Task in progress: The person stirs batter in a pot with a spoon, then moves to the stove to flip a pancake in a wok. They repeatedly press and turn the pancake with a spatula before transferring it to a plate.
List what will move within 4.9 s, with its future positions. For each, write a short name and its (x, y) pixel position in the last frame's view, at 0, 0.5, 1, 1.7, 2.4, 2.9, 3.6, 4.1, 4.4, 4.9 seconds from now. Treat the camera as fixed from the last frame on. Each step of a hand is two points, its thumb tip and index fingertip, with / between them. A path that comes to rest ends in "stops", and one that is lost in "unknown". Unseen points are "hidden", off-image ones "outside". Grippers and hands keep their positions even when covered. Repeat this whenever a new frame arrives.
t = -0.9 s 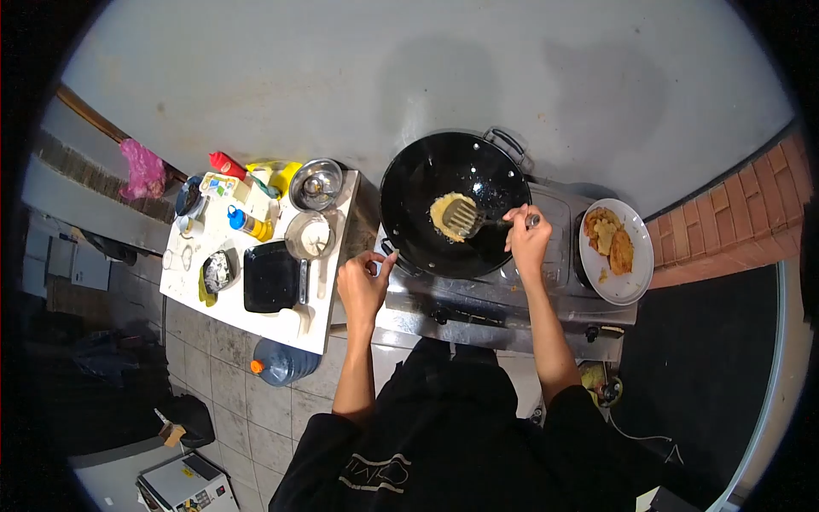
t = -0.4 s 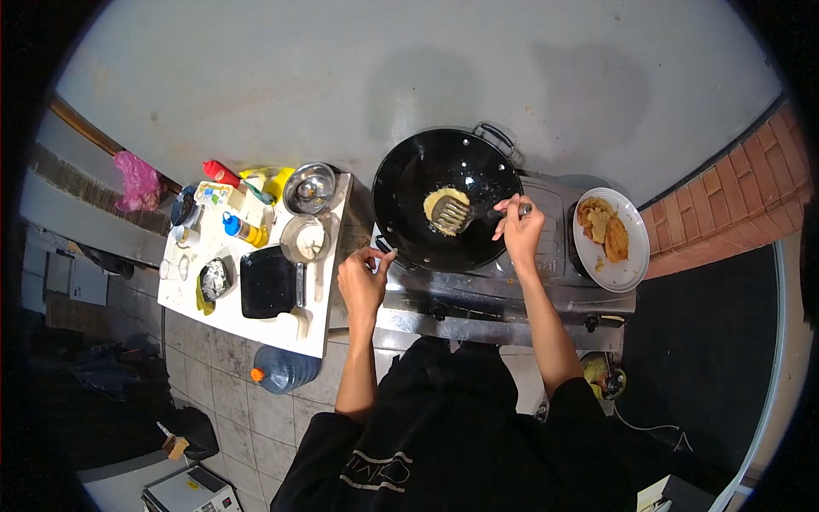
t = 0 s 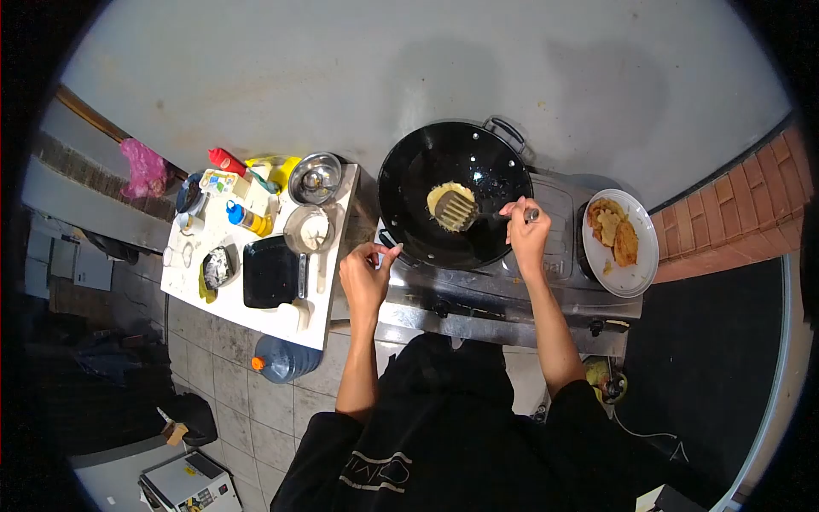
slotted metal spatula: (484, 214) (492, 208) (484, 211) (482, 212) (486, 218) (485, 216) (484, 213) (484, 208) (493, 206) (503, 195)
right hand: (518, 198)/(507, 213) (532, 194)/(520, 207) (516, 194)/(506, 210) (509, 196)/(501, 211) (519, 200)/(510, 218) (513, 201)/(507, 220) (512, 196)/(504, 213) (509, 188)/(503, 203) (521, 187)/(510, 203) (539, 181)/(525, 195)

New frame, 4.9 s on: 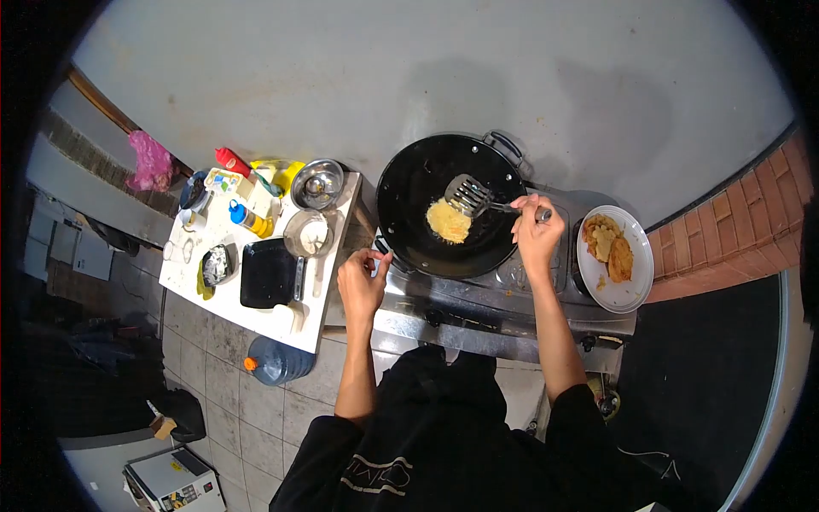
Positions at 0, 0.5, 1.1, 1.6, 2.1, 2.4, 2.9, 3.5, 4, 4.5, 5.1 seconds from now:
slotted metal spatula: (498, 206) (496, 218) (488, 218) (480, 224) (483, 225) (481, 220) (478, 224) (485, 208) (478, 224) (496, 205) (497, 214)
right hand: (533, 194)/(519, 207) (521, 202)/(512, 217) (522, 197)/(509, 214) (508, 211)/(499, 227) (508, 210)/(498, 226) (511, 205)/(498, 219) (505, 210)/(494, 224) (519, 186)/(509, 204) (506, 208)/(497, 224) (536, 189)/(524, 206) (512, 182)/(512, 198)

